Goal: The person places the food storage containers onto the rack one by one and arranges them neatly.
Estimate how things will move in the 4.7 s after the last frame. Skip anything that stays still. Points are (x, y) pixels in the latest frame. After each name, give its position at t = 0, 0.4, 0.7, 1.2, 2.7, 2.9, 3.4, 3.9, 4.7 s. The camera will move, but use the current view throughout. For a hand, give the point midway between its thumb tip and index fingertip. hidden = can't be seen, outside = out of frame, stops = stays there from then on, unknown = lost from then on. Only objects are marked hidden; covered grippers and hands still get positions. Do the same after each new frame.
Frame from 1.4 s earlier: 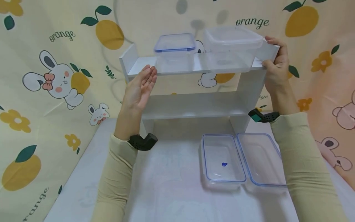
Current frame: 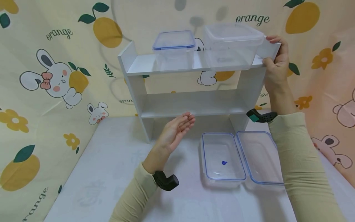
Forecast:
clear container with blue-rimmed lid and blue valve: (224, 159) (224, 159) (224, 159) (224, 159) (223, 159) (223, 159) (223, 158) (222, 155) (220, 151)
left hand: (192, 115) (198, 126) (203, 136) (205, 146) (210, 158) (211, 158) (209, 158) (207, 157) (205, 153)

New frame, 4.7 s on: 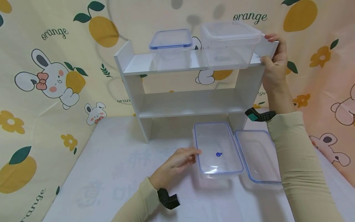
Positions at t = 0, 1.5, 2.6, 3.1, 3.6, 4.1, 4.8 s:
clear container with blue-rimmed lid and blue valve: (218, 150) (210, 130) (210, 119) (210, 116) (210, 116) (209, 112) (210, 108)
left hand: (204, 152) (192, 133) (194, 121) (193, 118) (194, 117) (192, 114) (192, 111)

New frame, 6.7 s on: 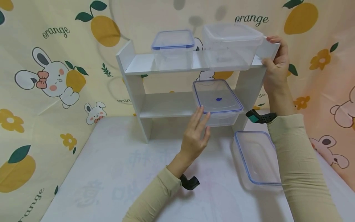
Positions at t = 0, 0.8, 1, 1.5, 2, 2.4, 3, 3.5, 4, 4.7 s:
clear container with blue-rimmed lid and blue valve: (217, 102) (223, 96) stops
clear container with plain blue-rimmed lid: (260, 160) (260, 160) (260, 160) (260, 160) (260, 160) (260, 160) (260, 160) (260, 160) (259, 160) (249, 161)
left hand: (212, 120) (215, 111) (216, 111) (219, 122) (222, 125) (229, 135) (237, 149) (245, 163) (245, 164) (236, 163)

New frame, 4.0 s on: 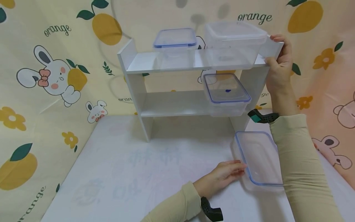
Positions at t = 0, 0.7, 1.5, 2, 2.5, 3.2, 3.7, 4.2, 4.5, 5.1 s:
clear container with plain blue-rimmed lid: (261, 160) (251, 161) (234, 164) (224, 165) (215, 163) (207, 160) (202, 156) (197, 153) (193, 149) (188, 146)
left hand: (246, 164) (237, 163) (221, 165) (212, 167) (204, 167) (195, 164) (189, 160) (183, 157) (178, 155) (173, 152)

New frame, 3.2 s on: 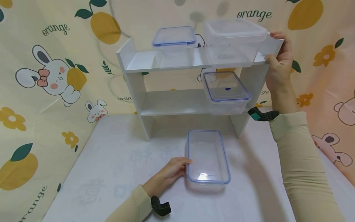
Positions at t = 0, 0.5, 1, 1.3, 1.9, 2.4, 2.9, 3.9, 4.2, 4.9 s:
clear container with plain blue-rimmed lid: (207, 158) (202, 155) (198, 151) (194, 148) (188, 145) (184, 143) (182, 139) (180, 122) (180, 118) (180, 112)
left hand: (195, 163) (190, 159) (183, 156) (178, 154) (173, 151) (168, 150) (165, 147) (163, 130) (163, 125) (163, 113)

